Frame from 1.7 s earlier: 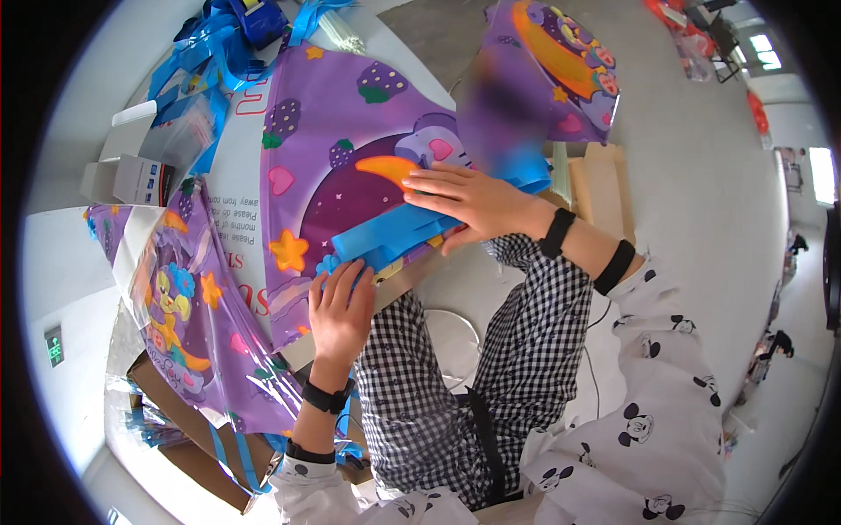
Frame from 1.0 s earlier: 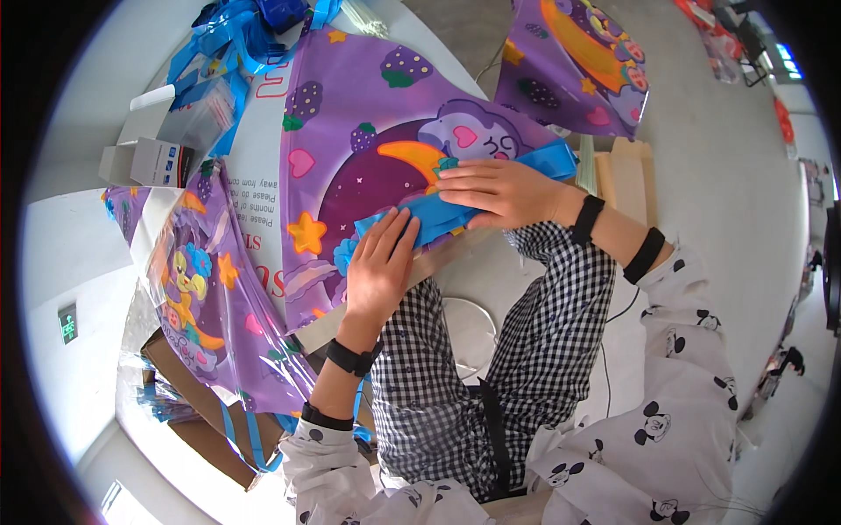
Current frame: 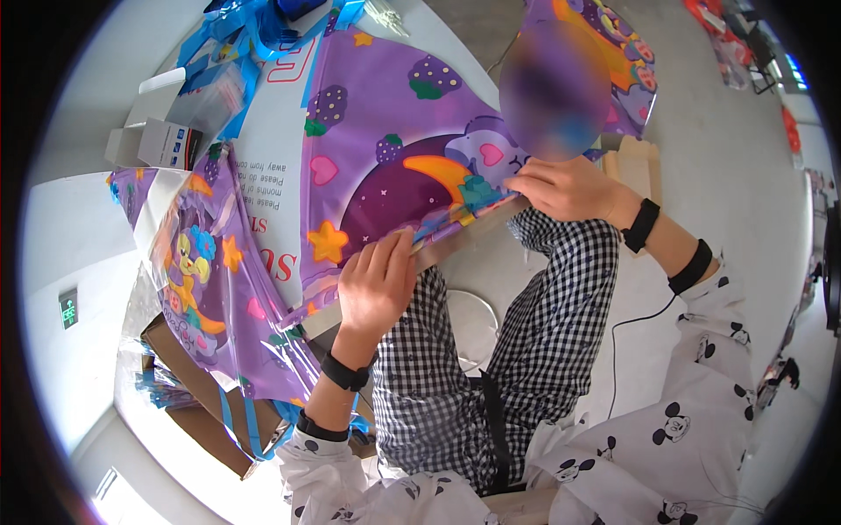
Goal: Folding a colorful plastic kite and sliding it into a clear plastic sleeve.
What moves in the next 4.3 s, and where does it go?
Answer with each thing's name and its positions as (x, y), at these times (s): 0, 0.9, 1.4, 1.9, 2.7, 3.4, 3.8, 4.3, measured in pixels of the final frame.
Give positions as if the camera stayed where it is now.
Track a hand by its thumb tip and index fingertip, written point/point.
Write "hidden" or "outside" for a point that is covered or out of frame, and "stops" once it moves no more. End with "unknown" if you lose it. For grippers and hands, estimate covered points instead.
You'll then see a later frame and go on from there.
purple cartoon kite with blue tails: (410, 164) (407, 162) (401, 169) (403, 166) (446, 150) (434, 146) (436, 148) (410, 152)
left hand: (408, 258)/(410, 231) (386, 236)/(374, 238) (385, 225)/(363, 230) (336, 274)/(309, 245) (442, 238)/(440, 192) (445, 241)/(447, 195) (448, 238)/(454, 200) (443, 242)/(445, 203)
right hand: (531, 196)/(512, 184) (507, 174)/(515, 157) (506, 168)/(518, 153) (500, 161)/(515, 153) (566, 164)/(583, 150) (532, 155)/(536, 157) (555, 143)/(560, 133) (588, 149)/(584, 152)

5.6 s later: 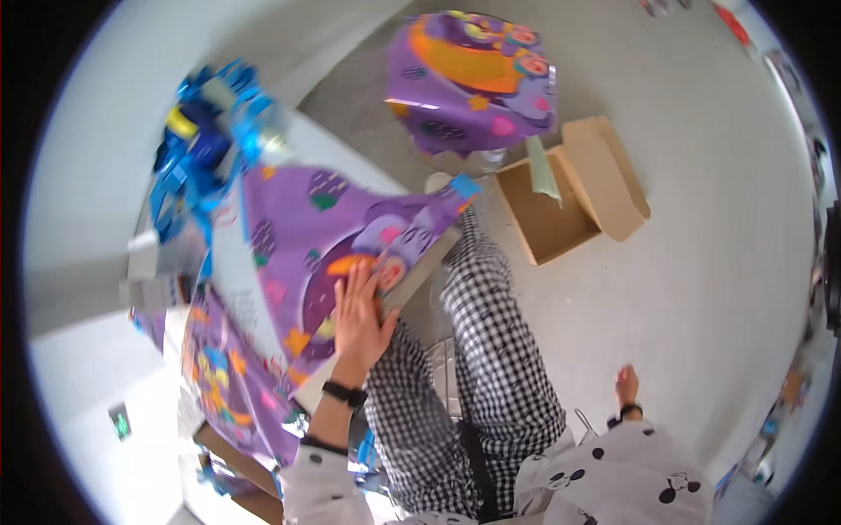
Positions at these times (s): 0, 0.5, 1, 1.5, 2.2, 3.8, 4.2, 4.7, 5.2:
purple cartoon kite with blue tails: (335, 249) (328, 262) (331, 274) (330, 277) (330, 276) (334, 266) (334, 272) (339, 272) (351, 255)
thin white kite rod: hidden (458, 243) (366, 295) (378, 294) (369, 302) (355, 343) (356, 343) (363, 340) (380, 315)
left hand: (389, 309)/(373, 273) (389, 298)/(383, 275) (393, 326)/(386, 302) (386, 326)/(383, 306) (382, 328)/(381, 304) (398, 327)/(392, 296) (395, 334)/(388, 304) (399, 330)/(393, 304) (421, 314)/(419, 283)
right hand: (619, 365)/(620, 363) (559, 183)/(550, 176) (511, 150)/(494, 146) (516, 148)/(497, 145) (519, 151)/(494, 150) (206, 108)/(222, 104) (191, 122)/(200, 120) (221, 121)/(231, 118) (271, 110)/(277, 104)

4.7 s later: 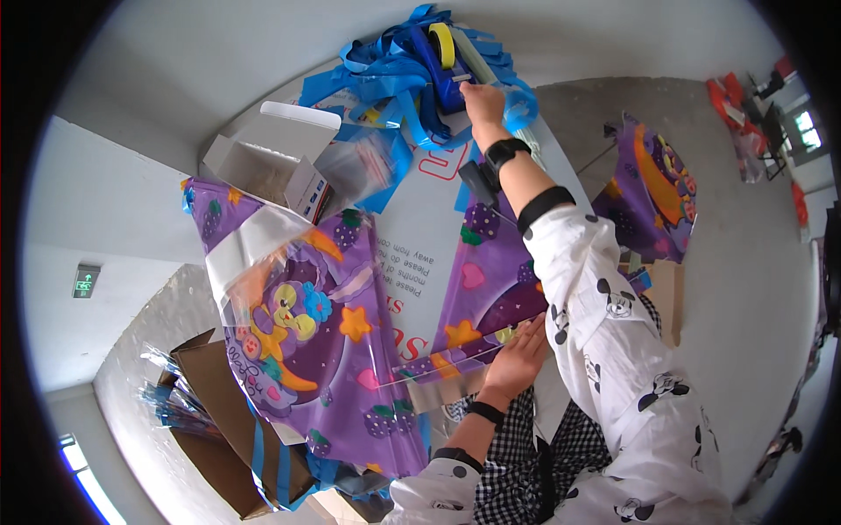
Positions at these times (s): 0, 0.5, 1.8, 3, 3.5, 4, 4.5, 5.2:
purple cartoon kite with blue tails: (506, 282) (530, 275) (516, 276) (522, 277) (519, 278) (517, 276) (524, 287) (529, 289)
thin white kite rod: (497, 349) (527, 334) (532, 310) (536, 307) (534, 312) (528, 316) (522, 318) (534, 316)
left hand: (538, 353)/(545, 330) (562, 346)/(571, 323) (525, 338)/(539, 318) (523, 340)/(533, 325) (514, 339)/(529, 320) (514, 343)/(530, 322) (519, 341)/(528, 324) (508, 334)/(522, 314)
right hand: (457, 81)/(464, 85) (504, 109)/(509, 108) (542, 305)/(552, 302) (568, 327)/(565, 314) (487, 231)/(480, 227) (474, 208)/(462, 205) (557, 286)/(554, 280) (553, 295)/(547, 291)

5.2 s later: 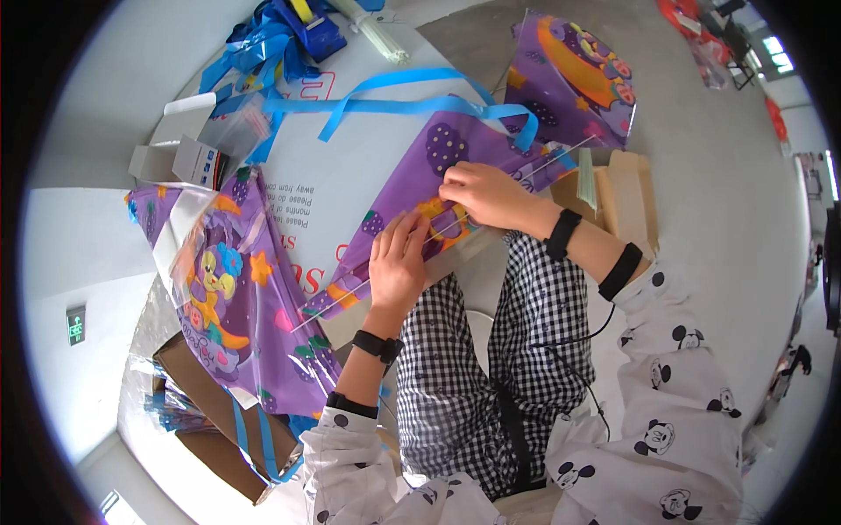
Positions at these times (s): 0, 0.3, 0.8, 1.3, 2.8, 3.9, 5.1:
purple cartoon kite with blue tails: (427, 197) (439, 191) (441, 191) (446, 187) (467, 186) (453, 189) (451, 187)
thin white kite rod: (440, 226) (448, 216) (442, 219) (445, 227) (461, 224) (446, 230) (449, 226)
left hand: (415, 250)/(423, 225) (417, 247)/(434, 208) (407, 252)/(423, 216) (401, 259)/(416, 219) (416, 253)/(433, 214) (403, 257)/(421, 218) (409, 255)/(425, 215)
right hand: (459, 200)/(451, 196) (476, 115)/(473, 83) (556, 24)/(550, 25) (539, 92)/(540, 130) (646, 32)/(647, 51) (537, 107)/(519, 112) (632, 0)/(629, 7)

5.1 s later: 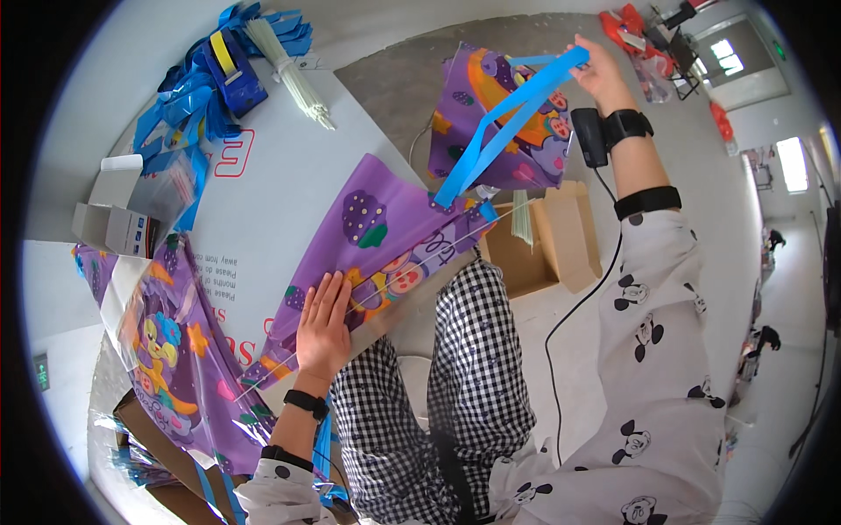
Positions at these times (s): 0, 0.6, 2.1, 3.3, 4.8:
thin white kite rod: (372, 289) (374, 292) (370, 291) (367, 300) (356, 307)
left hand: (336, 320)/(347, 280) (333, 322)/(346, 281) (332, 322)/(345, 281) (342, 312)/(327, 287) (311, 298)/(306, 286)
right hand: (574, 28)/(569, 36) (487, 168)/(487, 194) (518, 91)/(509, 84) (282, 309)/(283, 298) (423, 179)/(421, 176)

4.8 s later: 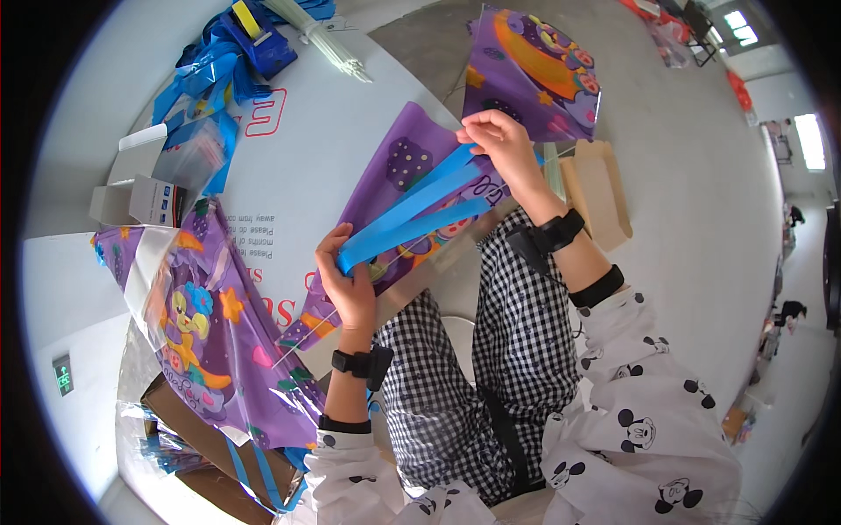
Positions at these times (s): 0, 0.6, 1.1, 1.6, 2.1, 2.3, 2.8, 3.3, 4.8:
left hand: (353, 252)/(347, 239) (355, 259)/(346, 237) (358, 255)/(349, 235) (361, 252)/(350, 229) (368, 253)/(351, 228) (369, 254)/(356, 226) (356, 255)/(368, 241) (365, 275)/(369, 251) (375, 285)/(370, 254)
right hand: (466, 123)/(462, 122) (403, 247)/(378, 211) (404, 198)/(391, 190) (440, 176)/(413, 169) (440, 197)/(423, 186) (439, 197)/(427, 185) (445, 204)/(440, 194) (455, 216)/(435, 192) (469, 202)/(448, 194)

